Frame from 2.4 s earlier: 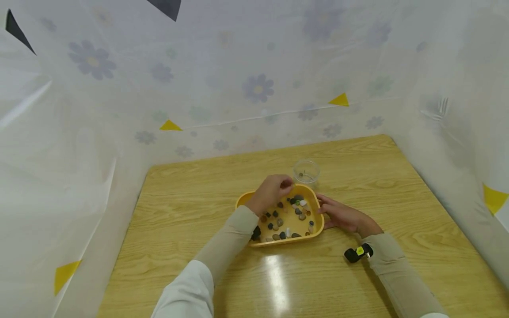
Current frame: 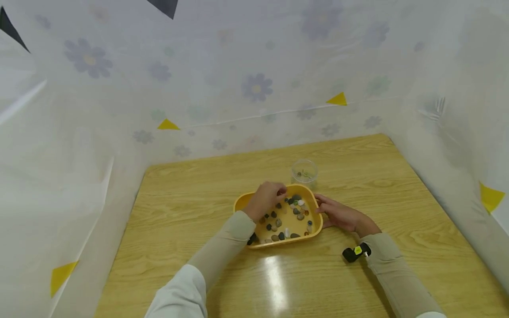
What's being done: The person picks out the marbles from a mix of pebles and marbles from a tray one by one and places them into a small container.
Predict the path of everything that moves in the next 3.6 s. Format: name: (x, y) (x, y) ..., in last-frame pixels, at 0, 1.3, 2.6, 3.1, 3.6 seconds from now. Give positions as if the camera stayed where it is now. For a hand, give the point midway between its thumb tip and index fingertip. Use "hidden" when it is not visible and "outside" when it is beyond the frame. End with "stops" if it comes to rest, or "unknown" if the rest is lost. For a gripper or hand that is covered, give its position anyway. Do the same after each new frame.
left hand: (290, 194) (289, 206) (297, 201) (301, 183) (303, 175)

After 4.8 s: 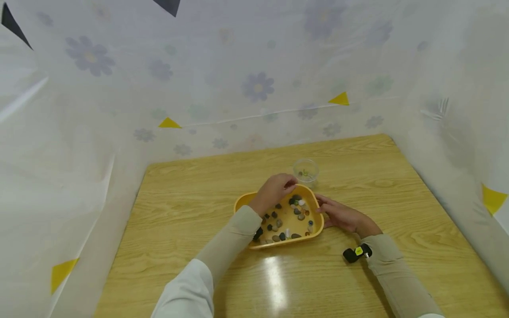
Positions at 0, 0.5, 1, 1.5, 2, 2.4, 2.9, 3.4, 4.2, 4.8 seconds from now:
green marble: (292, 201) hidden hidden hidden hidden hidden hidden hidden (295, 191) (300, 177)
left hand: (300, 187) (301, 198) (299, 203) (301, 205) (302, 205) (301, 206) (301, 207) (301, 206) (300, 192) (305, 177)

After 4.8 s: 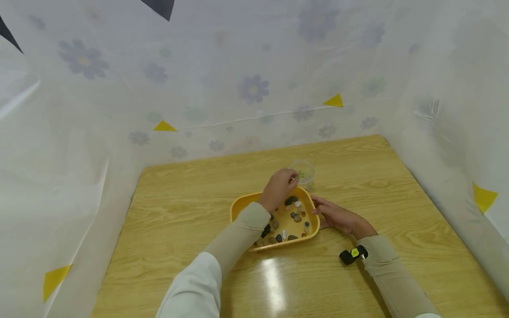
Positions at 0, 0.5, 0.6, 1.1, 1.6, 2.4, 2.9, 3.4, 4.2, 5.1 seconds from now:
orange marble: (303, 214) (303, 214) (303, 214) (303, 214) (303, 214) (303, 214) (303, 214) (305, 213) (305, 211) (301, 183)
left hand: (301, 178) (301, 177) (301, 177) (300, 179) (301, 185) (308, 212) (307, 215) (308, 215) (309, 213) (304, 184)

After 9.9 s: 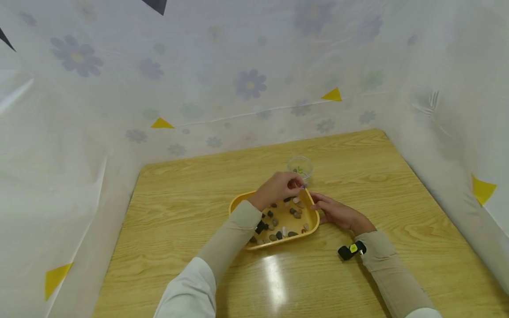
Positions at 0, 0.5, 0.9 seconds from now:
blue marble: (305, 185) (299, 170) (300, 171)
left hand: (306, 189) (302, 172) (303, 173)

